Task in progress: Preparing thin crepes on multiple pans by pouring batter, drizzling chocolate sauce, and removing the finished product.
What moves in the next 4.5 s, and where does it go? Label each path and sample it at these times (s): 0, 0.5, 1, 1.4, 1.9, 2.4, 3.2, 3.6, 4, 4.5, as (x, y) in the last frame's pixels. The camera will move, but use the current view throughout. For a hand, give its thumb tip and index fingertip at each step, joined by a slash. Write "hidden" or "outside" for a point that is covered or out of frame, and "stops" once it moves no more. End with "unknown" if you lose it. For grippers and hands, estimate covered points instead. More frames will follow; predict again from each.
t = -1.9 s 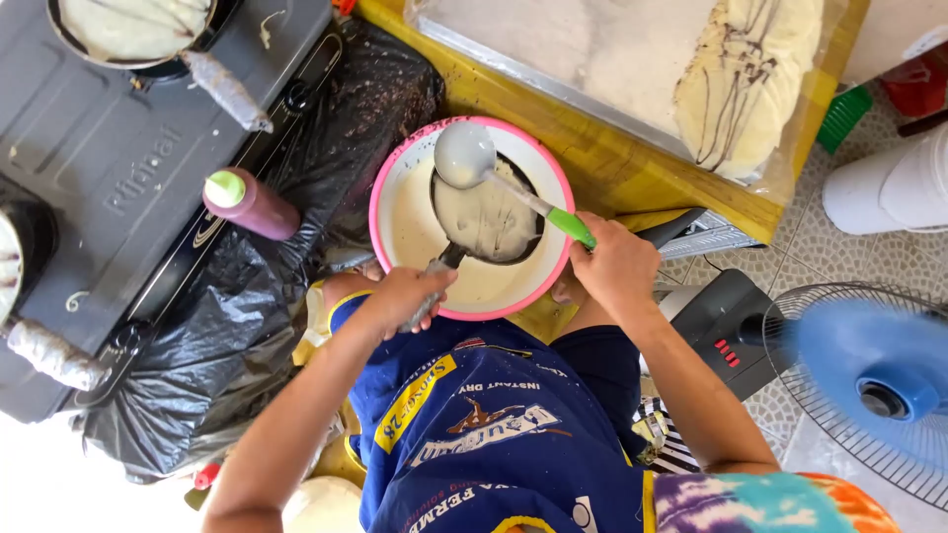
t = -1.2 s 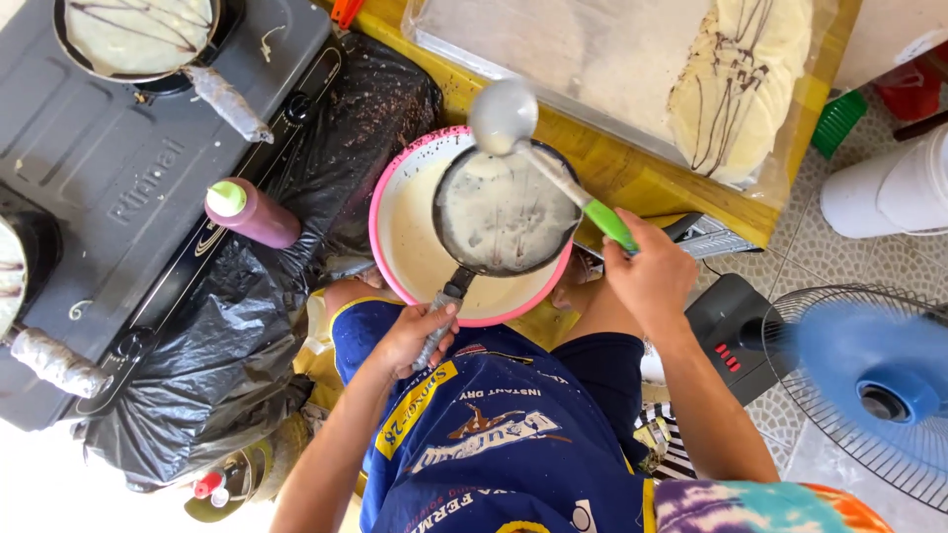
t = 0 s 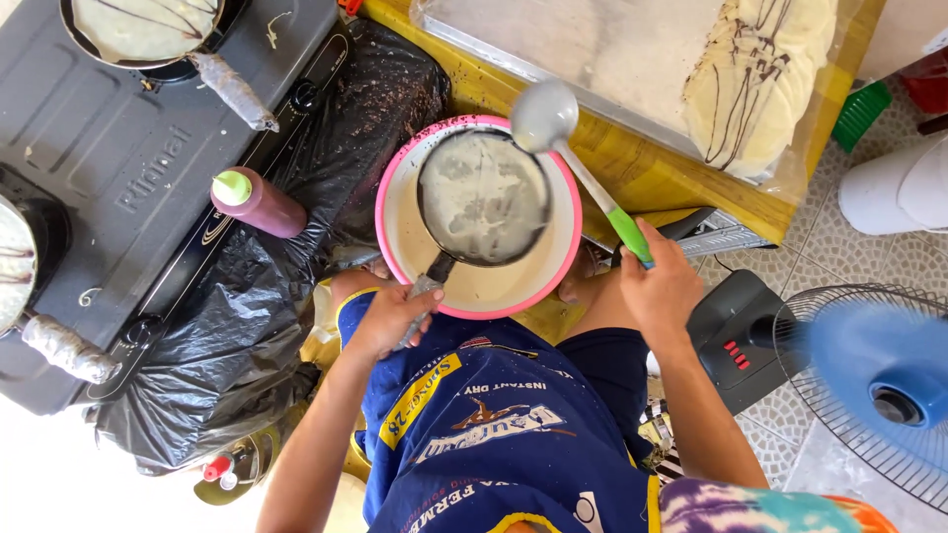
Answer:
small black frying pan with wrapped handle: (483, 198) (482, 209) (461, 194) (444, 165) (152, 9) (153, 24) (154, 45) stops
small black frying pan with wrapped handle: (144, 19) (144, 19) (144, 19) outside outside outside outside (57, 212) (118, 285) (481, 226)
metal ladle with green handle: (588, 181) (541, 282) (536, 286) (543, 289) (553, 292) stops
chocolate sauce squeeze bottle with green cap: (259, 203) (259, 203) (259, 203) (259, 203) (259, 203) (259, 203) (259, 203) (259, 203) (286, 196) (535, 209)
thin crepe with chocolate stripes: (144, 19) (144, 19) (144, 19) outside outside outside (775, 19) stops
thin crepe with chocolate stripes: (483, 198) (470, 182) (457, 166) (447, 153) (153, 9) (153, 22) (152, 41) stops
left hand: (442, 294)/(434, 310) (414, 279)/(384, 284) (412, 281)/(393, 290) (436, 271)/(441, 291) (222, 67)/(255, 91) (263, 136)/(331, 139) (524, 202)/(513, 174) (289, 331)/(296, 339) (279, 389)/(283, 411) (479, 329)/(468, 342)
right hand: (623, 251)/(640, 222) (574, 308)/(563, 293) (532, 299)/(548, 270) (215, 60)/(225, 101) (499, 49)/(470, 61) (779, 121)/(791, 111) (657, 77)/(650, 101) (317, 219)/(316, 186) (267, 217)/(292, 165) (546, 244)/(544, 201)

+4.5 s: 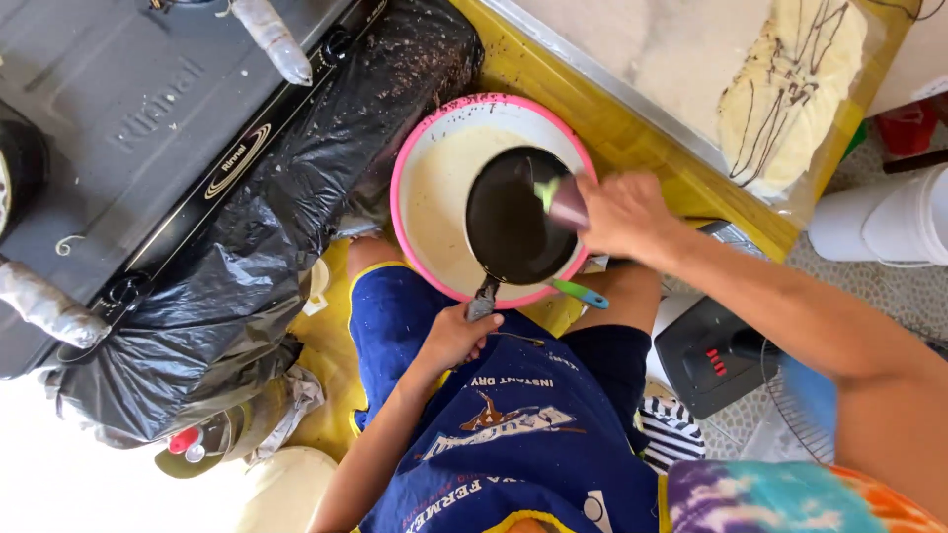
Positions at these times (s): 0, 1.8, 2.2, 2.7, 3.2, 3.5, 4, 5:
small black frying pan with wrapped handle: (523, 216) (370, 191) (469, 197) (473, 185) (437, 162) (462, 157) (524, 208) (506, 194)
metal ladle with green handle: (572, 290) hidden (572, 241) (568, 225) (554, 156) (556, 180) (568, 193) (580, 243)
chocolate sauce squeeze bottle with green cap: (575, 204) (275, 163) stops
left hand: (500, 320)/(486, 332) (390, 333)/(366, 351) (434, 292)/(399, 305) (439, 267)/(422, 288) (420, 245)/(423, 276) (464, 273)/(470, 293) (488, 263)/(474, 288) (443, 288)/(417, 293)
right hand: (583, 242)/(584, 197) (507, 263)/(510, 264) (597, 258)/(599, 253) (629, 266)/(626, 238) (619, 219)/(618, 188) (636, 240)/(628, 213) (620, 255)/(625, 222) (621, 277)/(617, 261)

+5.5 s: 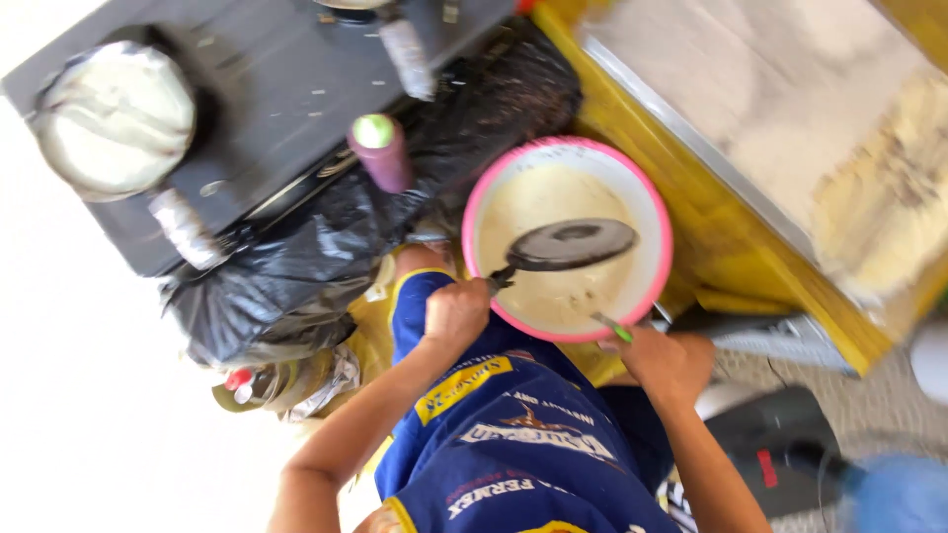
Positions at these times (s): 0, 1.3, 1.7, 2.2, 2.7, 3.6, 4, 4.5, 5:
small black frying pan with wrapped handle: (572, 244) (128, 95) (144, 121) stops
small black frying pan with wrapped handle: (116, 120) outside (771, 163) outside outside (226, 224) (501, 224) (601, 248) (397, 159)
chocolate sauce squeeze bottle with green cap: (381, 152) (381, 152) (381, 152) (381, 152) (381, 152) (388, 143) (598, 270) (693, 281) (548, 157)
thin crepe with chocolate stripes: (116, 120) outside (762, 165) (869, 155) outside stops
left hand: (477, 295)/(477, 297) (195, 187)/(228, 211) (161, 195)/(186, 214) unknown
right hand: (613, 334)/(620, 348) (501, 160)/(471, 169) (778, 316)/(735, 279) (910, 250)/outside (904, 201)/(947, 184) (367, 167)/(405, 127) (551, 282)/(580, 235) (653, 304)/(685, 276) (514, 178)/(539, 146)

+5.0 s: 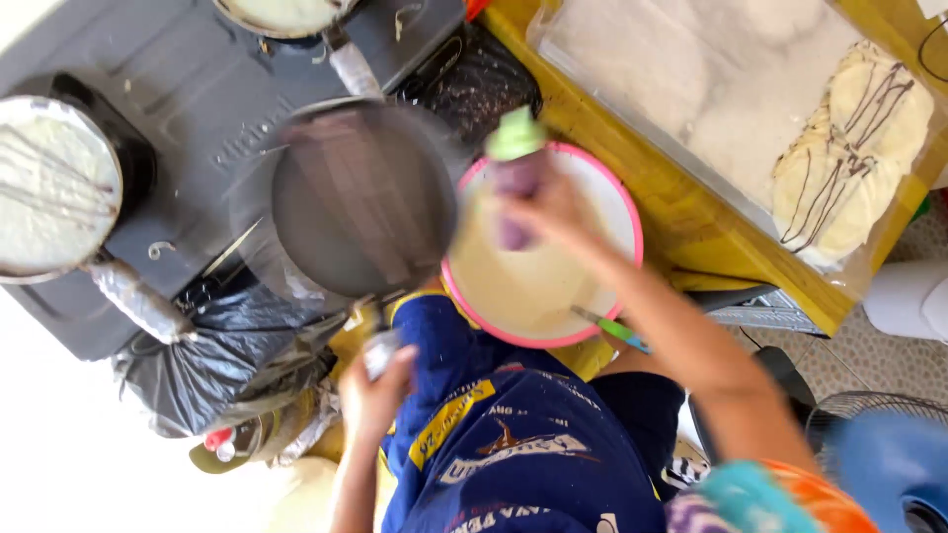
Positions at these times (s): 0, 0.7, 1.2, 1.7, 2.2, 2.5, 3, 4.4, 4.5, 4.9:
small black frying pan with wrapped handle: (363, 200) (471, 232) (518, 229) (533, 226) (511, 205) (523, 169) (573, 245) (562, 251) (553, 243) (520, 232)
metal ladle with green handle: (607, 326) (598, 321) (663, 286) (618, 265) (626, 215) (630, 250) (624, 247) (603, 322) (603, 321) (616, 326)
chocolate sauce squeeze bottle with green cap: (518, 181) (350, 197) stops
left hand: (409, 353)/(404, 365) (450, 353)/(428, 363) (462, 309)/(427, 312) (492, 293)/(476, 317) (484, 301)/(490, 324) (517, 289)/(517, 307) (538, 299)/(518, 321) (479, 308)/(462, 316) (469, 302)/(458, 309) (495, 322)/(479, 331)
right hand: (488, 207)/(508, 171) (597, 325)/(602, 334) (702, 312)/(704, 305) (669, 316)/(667, 285) (677, 277)/(677, 247) (695, 314)/(690, 287) (659, 304)/(667, 275) (615, 337)/(622, 343) (612, 334)/(623, 345) (493, 170)/(488, 140)

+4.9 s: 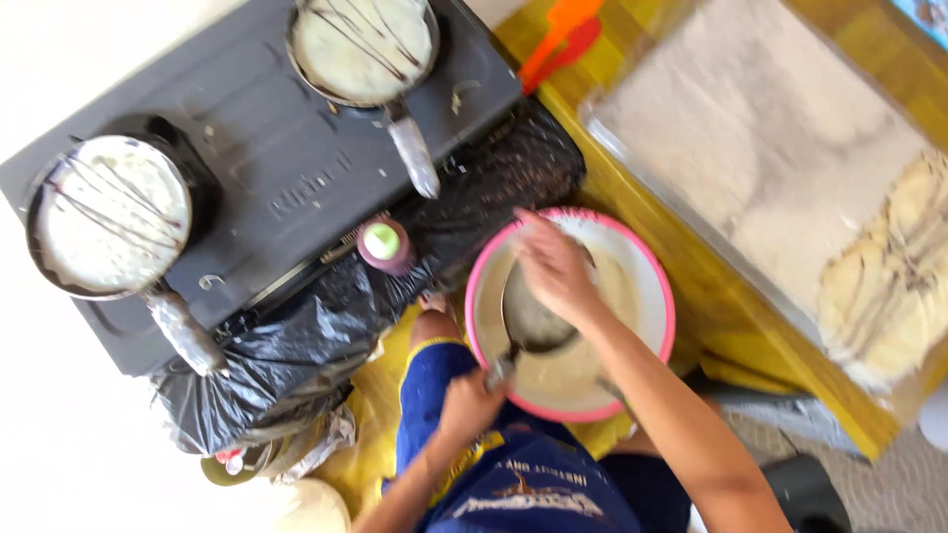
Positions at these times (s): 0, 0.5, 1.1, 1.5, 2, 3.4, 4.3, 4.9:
small black frying pan with wrapped handle: (363, 41) outside (931, 259) outside outside (501, 318) (577, 325) (464, 276)
small black frying pan with wrapped handle: (545, 299) (421, 71) hidden hidden hidden hidden hidden hidden
chocolate sauce squeeze bottle with green cap: (387, 247) (387, 247) (387, 247) (387, 247) (387, 247) (589, 376) (666, 380) (538, 287)
thin crepe with chocolate stripes: (363, 41) outside (908, 258) (926, 247) (943, 236) stops
left hand: (509, 386)/(492, 393) (451, 184)/(458, 211) (381, 143)/(408, 161) (460, 302)/(486, 335) (549, 356)/(544, 375) (479, 427)/(466, 444) (539, 432)/(525, 439) (458, 401)/(446, 414)
right hand: (524, 247)/(523, 216) (536, 116)/(501, 109) (892, 394)/(862, 355) (905, 351)/outside outside (561, 397)/(574, 340) (630, 400)/(661, 356) (498, 303)/(533, 248)

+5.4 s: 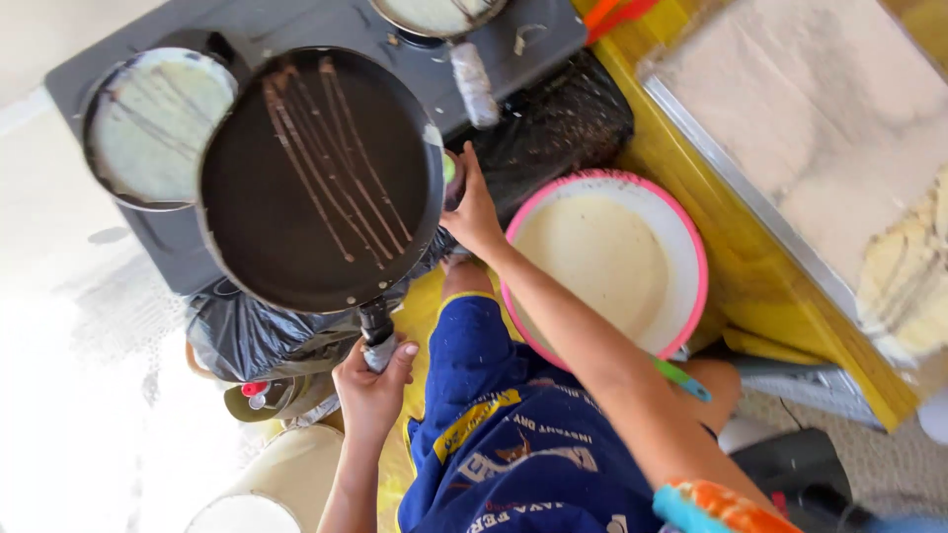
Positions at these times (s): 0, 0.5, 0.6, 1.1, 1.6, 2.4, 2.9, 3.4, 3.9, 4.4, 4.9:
small black frying pan with wrapped handle: (321, 179) (578, 239) (585, 246) (593, 238) (594, 214) (649, 231) (661, 264) (652, 267) (620, 275) (624, 257) (648, 247)
small black frying pan with wrapped handle: (160, 129) (160, 129) (160, 129) (160, 129) (160, 129) (160, 129) (160, 129) (160, 129) (160, 129) (160, 129) (188, 122)
metal ladle with green handle: (674, 375) (655, 344) (655, 339) (720, 332) (719, 280) (707, 293) (744, 283) (760, 290) (669, 367) (644, 357) (648, 360)
left hand: (420, 340)/(404, 343) (525, 330)/(500, 340) (535, 327)/(504, 338) (531, 302)/(497, 301) (550, 280)/(534, 304) (597, 297)/(585, 325) (591, 340)/(572, 353) (586, 342)/(563, 352) (518, 318)/(521, 323) (521, 310)/(521, 311) (494, 274)/(491, 284)
right hand: (429, 206)/(469, 143) (645, 362)/(659, 368) (644, 358)/(661, 360) (764, 378)/(767, 355) (760, 350)/(765, 320) (753, 364)/(759, 336) (755, 359)/(779, 331) (769, 357)/(791, 337) (677, 386)/(685, 395) (640, 376)/(668, 353) (215, 226)/(232, 246)

